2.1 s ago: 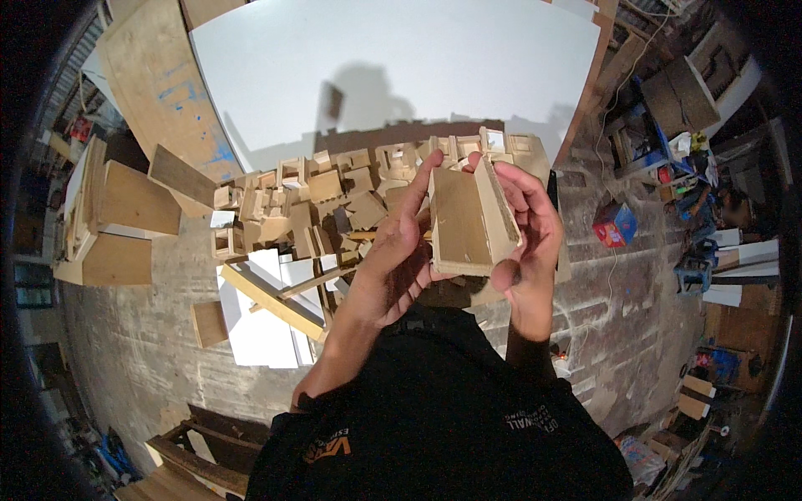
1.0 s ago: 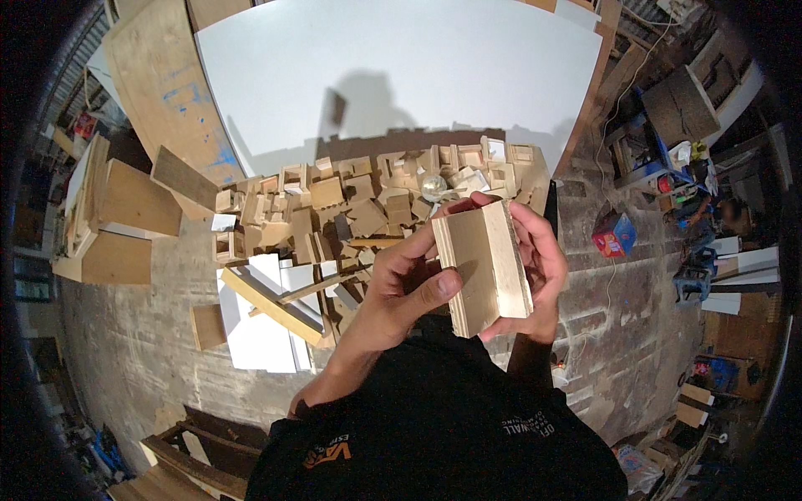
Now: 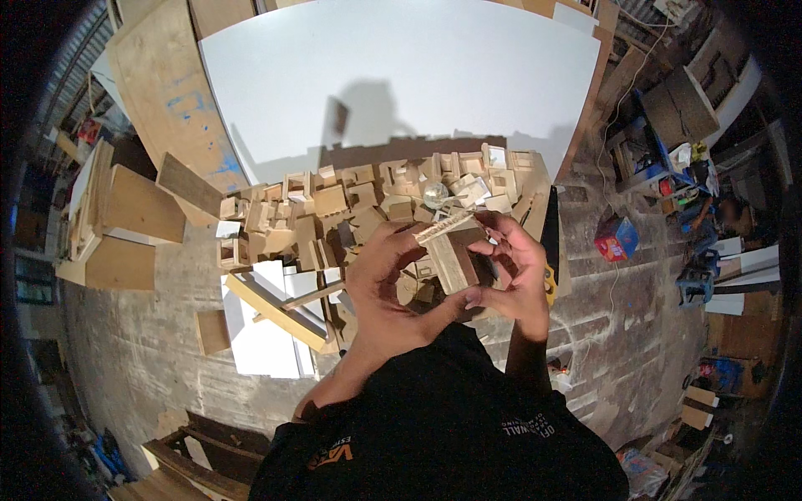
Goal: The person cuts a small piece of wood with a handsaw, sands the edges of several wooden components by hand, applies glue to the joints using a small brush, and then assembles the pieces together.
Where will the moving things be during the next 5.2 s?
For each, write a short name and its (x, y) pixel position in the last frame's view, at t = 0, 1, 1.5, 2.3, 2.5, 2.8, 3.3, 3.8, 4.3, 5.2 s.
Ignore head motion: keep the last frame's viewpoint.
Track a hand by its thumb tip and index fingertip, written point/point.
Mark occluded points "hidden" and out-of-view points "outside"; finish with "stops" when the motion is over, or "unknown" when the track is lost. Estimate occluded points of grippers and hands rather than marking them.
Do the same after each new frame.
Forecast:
L-shaped plywood assembly: (454, 250) (453, 233) (450, 234) (431, 239) (422, 242) (413, 233) (414, 230) (416, 229) (417, 225) (423, 225)
left hand: (468, 289)/(436, 230) (428, 248)/(433, 230) (427, 247)/(430, 230) (440, 273)/(408, 230) (414, 274)/(389, 233) (392, 257)/(383, 232) (397, 244)/(395, 230) (397, 246)/(394, 233) (400, 244)/(397, 230) (410, 248)/(397, 219)
right hand: (461, 303)/(476, 213) (463, 267)/(482, 244) (461, 269)/(479, 248) (451, 281)/(475, 221) (458, 287)/(495, 201) (453, 282)/(473, 202) (451, 279)/(471, 203) (454, 273)/(475, 196) (452, 268)/(475, 192) (471, 261)/(479, 189)

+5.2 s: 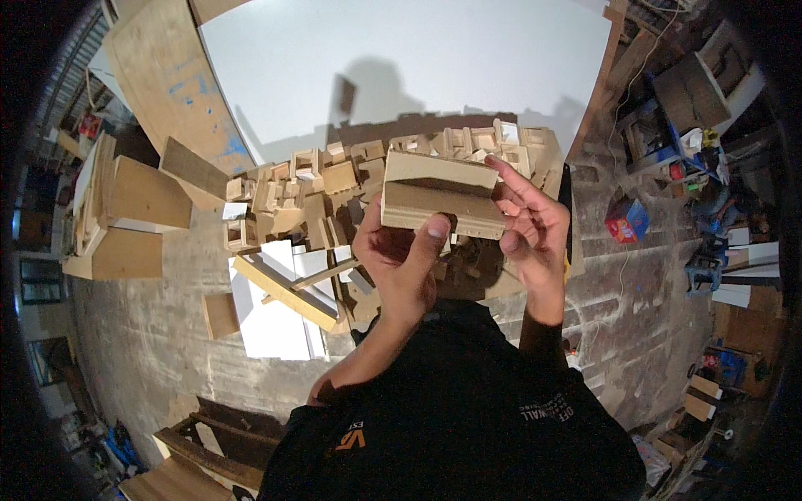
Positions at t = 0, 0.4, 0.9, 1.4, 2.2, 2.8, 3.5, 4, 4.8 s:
L-shaped plywood assembly: (442, 195) (440, 207) (344, 231) (334, 279) (358, 285) (391, 279) (460, 257) (492, 270) (499, 286)
thin wooden glue stick: hidden hidden hidden hidden hidden (486, 221) (563, 217) (551, 276) (549, 273)
left hand: (430, 219)/(415, 189) (450, 244)/(418, 202) (338, 254)/(307, 236) (329, 306)/(301, 271) (349, 309)/(325, 274) (388, 303)/(360, 267) (470, 287)/(437, 249) (511, 301)/(476, 249) (522, 309)/(482, 269)
right hand: (494, 233)/(500, 159) (489, 245)/(497, 174) (516, 203)/(511, 198) (465, 260)/(470, 251) (487, 244)/(489, 231) (489, 224)/(489, 222) (559, 220)/(564, 212) (572, 278)/(572, 266) (568, 292)/(567, 276)

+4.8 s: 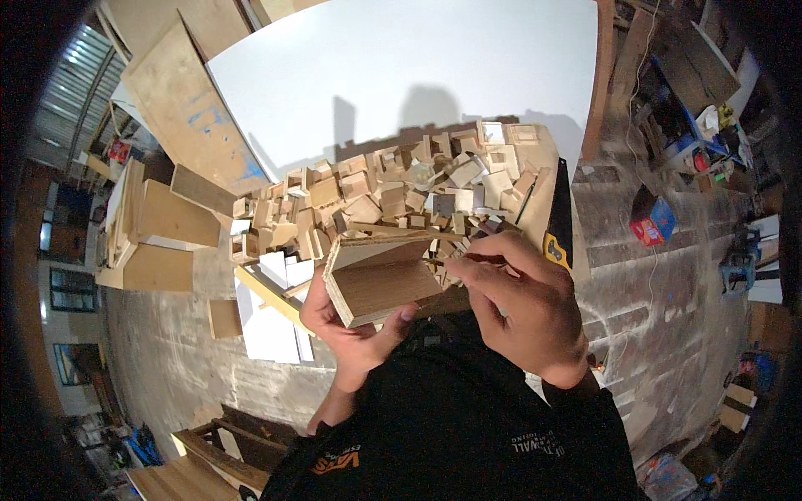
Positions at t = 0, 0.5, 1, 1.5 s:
L-shaped plywood assembly: (380, 277) (367, 279) (360, 280) (356, 267)
thin wooden glue stick: (437, 262) (437, 273) (403, 259) (384, 257)
left hand: (410, 305)/(361, 259) (402, 302)/(343, 256) (394, 301)/(337, 263) (390, 286)/(332, 250)
right hand: (476, 286)/(458, 265) (461, 273)/(441, 257) (442, 269)/(420, 256) (424, 261)/(403, 247)

